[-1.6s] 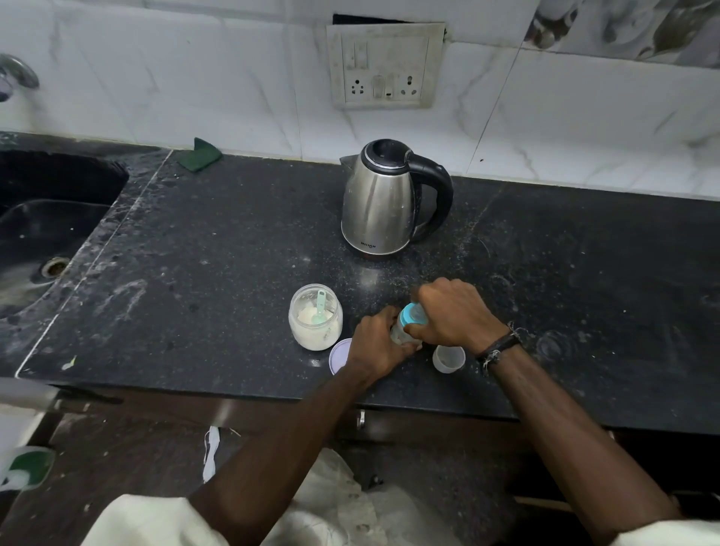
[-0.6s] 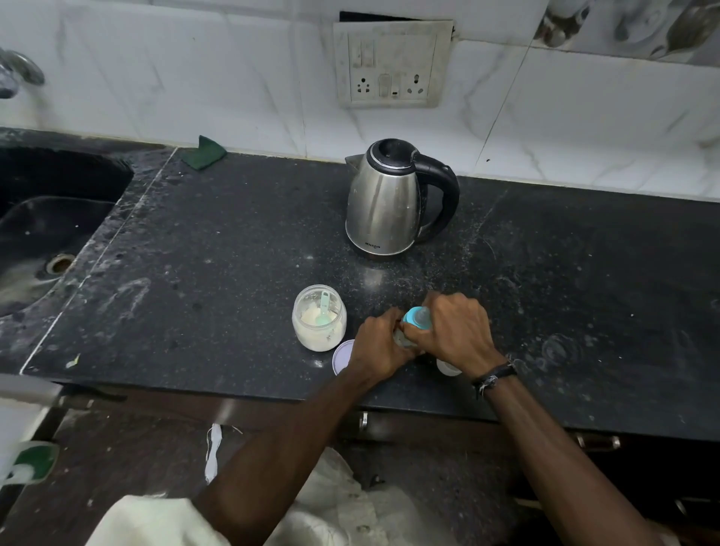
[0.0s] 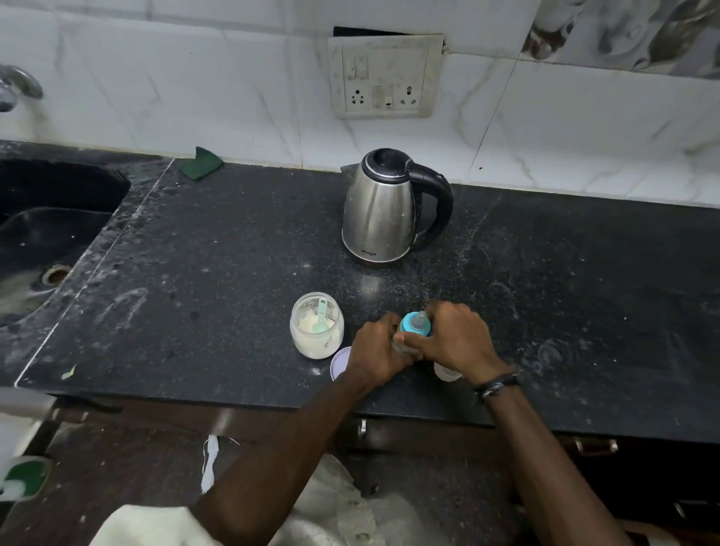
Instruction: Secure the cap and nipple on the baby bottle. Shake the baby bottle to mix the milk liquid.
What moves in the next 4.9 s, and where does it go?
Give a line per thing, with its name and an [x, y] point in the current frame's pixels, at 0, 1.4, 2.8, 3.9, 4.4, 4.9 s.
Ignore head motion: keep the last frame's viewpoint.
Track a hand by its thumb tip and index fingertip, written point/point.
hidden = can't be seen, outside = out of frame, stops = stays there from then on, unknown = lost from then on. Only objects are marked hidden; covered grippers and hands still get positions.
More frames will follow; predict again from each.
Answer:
clear baby bottle: [406, 340] [409, 340] [404, 339] [403, 339] [406, 337] [410, 325]
blue collar with nipple: [416, 324] [417, 326] [409, 328] [412, 319] [415, 323] [426, 308]
clear bottle cap: [448, 370] [450, 305] [412, 319] [414, 314] [418, 314] [435, 296]
left hand: [422, 350]/[401, 332] [422, 355]/[400, 326] [423, 354]/[399, 325] [419, 353]/[398, 330] [347, 263]/[349, 245] [238, 308]/[245, 326]
right hand: [396, 334]/[426, 324] [441, 323]/[436, 293] [415, 330]/[408, 305] [388, 321]/[426, 326] [393, 336]/[423, 314] [403, 331]/[412, 315]

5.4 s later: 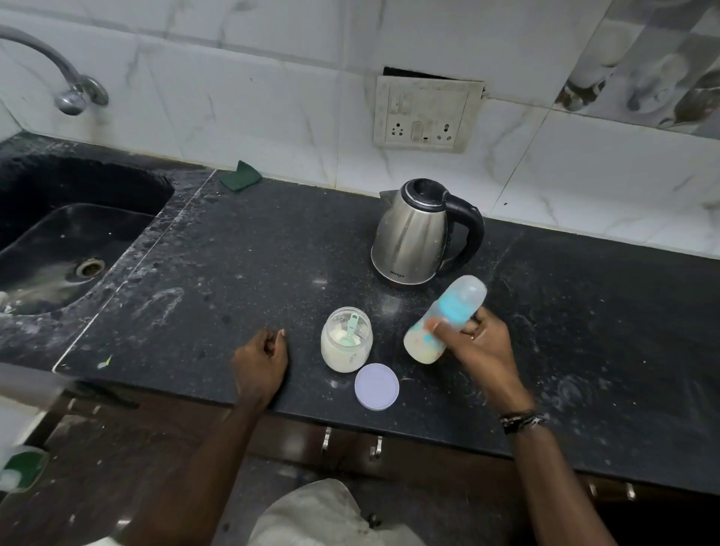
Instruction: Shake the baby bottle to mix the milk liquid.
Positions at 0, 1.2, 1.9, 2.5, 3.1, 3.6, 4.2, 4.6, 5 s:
clear baby bottle: [438, 329] [434, 316] [437, 309] [435, 317] [428, 334] [442, 320] [429, 330] [459, 309] [441, 325]
blue collar with nipple: [456, 306] [466, 290] [469, 284] [459, 289] [443, 305] [467, 294] [449, 300] [495, 296] [464, 296]
clear bottle cap: [467, 293] [482, 278] [487, 272] [473, 275] [452, 286] [482, 279] [459, 284] [509, 290] [473, 282]
left hand: [279, 333]/[277, 349] [280, 334]/[280, 351] [280, 337]/[272, 362] [287, 339]/[270, 362] [279, 335]/[267, 364] [275, 331]/[269, 368] [287, 333]/[272, 367] stops
right hand: [431, 326]/[441, 311] [439, 311]/[442, 297] [443, 307]/[446, 290] [435, 309]/[441, 292] [429, 318]/[432, 303] [456, 302]/[448, 296] [438, 309]/[434, 303] [471, 293]/[458, 300] [457, 304]/[447, 301]

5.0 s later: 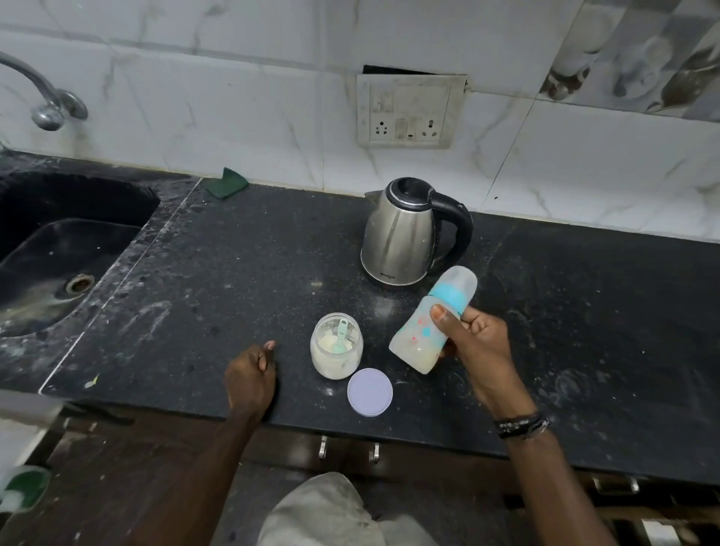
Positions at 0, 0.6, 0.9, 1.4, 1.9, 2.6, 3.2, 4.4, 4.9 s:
clear baby bottle: [428, 329] [427, 329] [437, 324] [431, 341] [450, 321] [456, 316] [458, 302] [427, 315] [433, 306]
blue collar with nipple: [449, 297] [450, 299] [464, 292] [450, 305] [479, 292] [487, 288] [493, 281] [447, 283] [460, 276]
clear bottle cap: [458, 283] [462, 282] [476, 279] [458, 288] [493, 279] [502, 273] [508, 273] [459, 264] [475, 260]
right hand: [441, 307]/[433, 303] [437, 313]/[432, 302] [453, 301]/[440, 298] [444, 317]/[435, 310] [467, 299]/[453, 301] [476, 294]/[462, 301] [480, 280]/[456, 295] [441, 287]/[435, 289] [453, 281]/[445, 283]

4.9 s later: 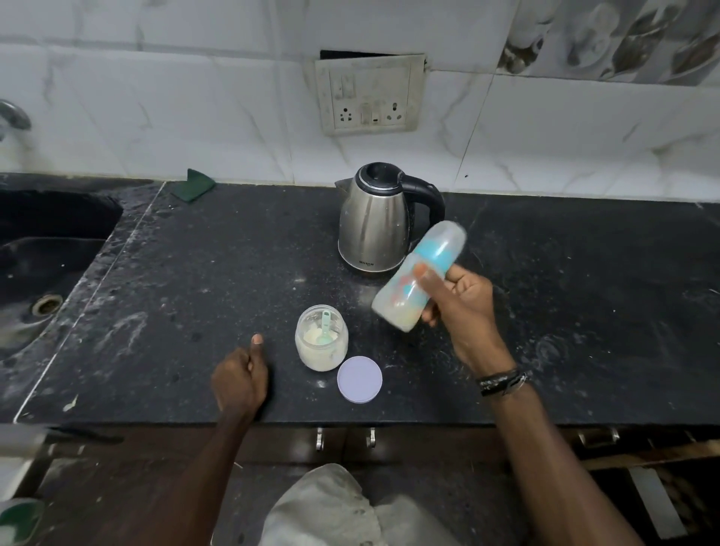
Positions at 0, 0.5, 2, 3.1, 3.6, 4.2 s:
clear baby bottle: [411, 287] [418, 276] [407, 290] [419, 276] [422, 281] [445, 270]
blue collar with nipple: [434, 254] [449, 250] [430, 255] [449, 247] [443, 248] [480, 249]
clear bottle cap: [447, 238] [466, 235] [441, 238] [465, 233] [454, 233] [495, 241]
right hand: [427, 260]/[421, 263] [435, 257]/[424, 261] [412, 271]/[407, 270] [428, 257]/[420, 260] [432, 252]/[422, 268] [461, 248]/[443, 264]

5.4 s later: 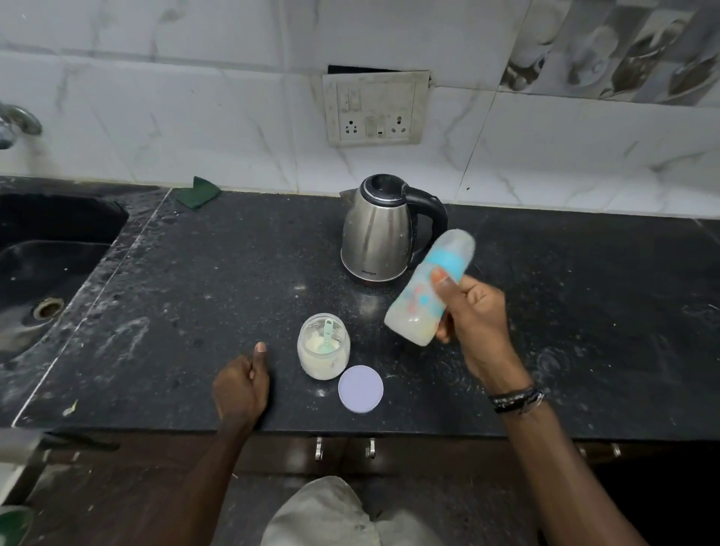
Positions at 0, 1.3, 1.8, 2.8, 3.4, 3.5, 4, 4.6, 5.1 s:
clear baby bottle: [424, 298] [447, 279] [451, 284] [411, 296] [434, 278] [416, 303] [419, 290] [409, 306] [412, 301]
blue collar with nipple: [444, 265] [481, 253] [484, 257] [440, 264] [470, 253] [436, 269] [448, 259] [425, 273] [432, 268]
clear bottle cap: [456, 247] [498, 243] [498, 249] [454, 247] [487, 243] [447, 251] [462, 244] [434, 252] [444, 249]
right hand: [443, 264]/[430, 277] [471, 254]/[450, 266] [477, 261]/[451, 271] [419, 280]/[414, 275] [446, 261]/[438, 268] [422, 282]/[422, 278] [427, 273]/[424, 274] [411, 287]/[413, 280] [416, 281]/[416, 279]

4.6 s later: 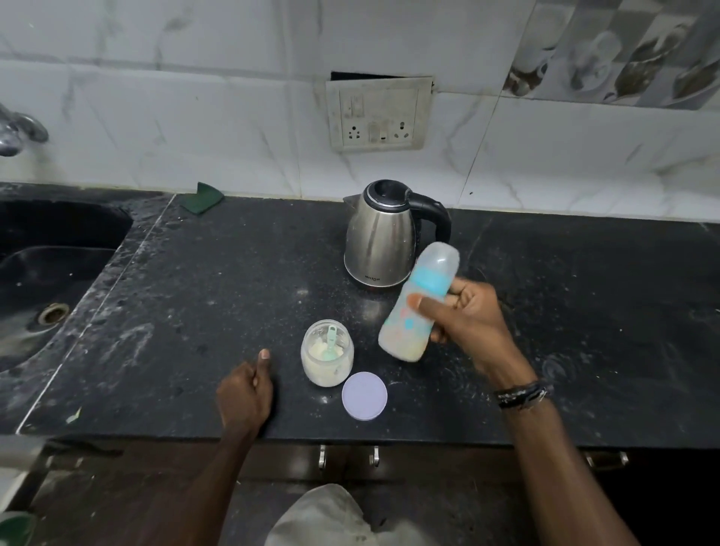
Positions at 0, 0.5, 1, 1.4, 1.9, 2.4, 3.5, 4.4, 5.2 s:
clear baby bottle: [414, 314] [417, 309] [419, 299] [408, 321] [400, 315] [413, 311] [422, 313] [428, 311] [429, 312]
blue collar with nipple: [430, 281] [437, 276] [446, 266] [421, 285] [415, 284] [428, 283] [434, 280] [446, 270] [444, 268]
clear bottle cap: [439, 260] [449, 257] [460, 249] [428, 263] [426, 262] [439, 261] [442, 259] [455, 249] [450, 249]
right hand: [415, 295]/[417, 288] [420, 289]/[420, 287] [424, 284]/[424, 283] [407, 302]/[406, 291] [391, 319]/[406, 285] [406, 310]/[420, 282] [417, 294]/[422, 285] [430, 287]/[426, 284] [433, 285]/[420, 287]

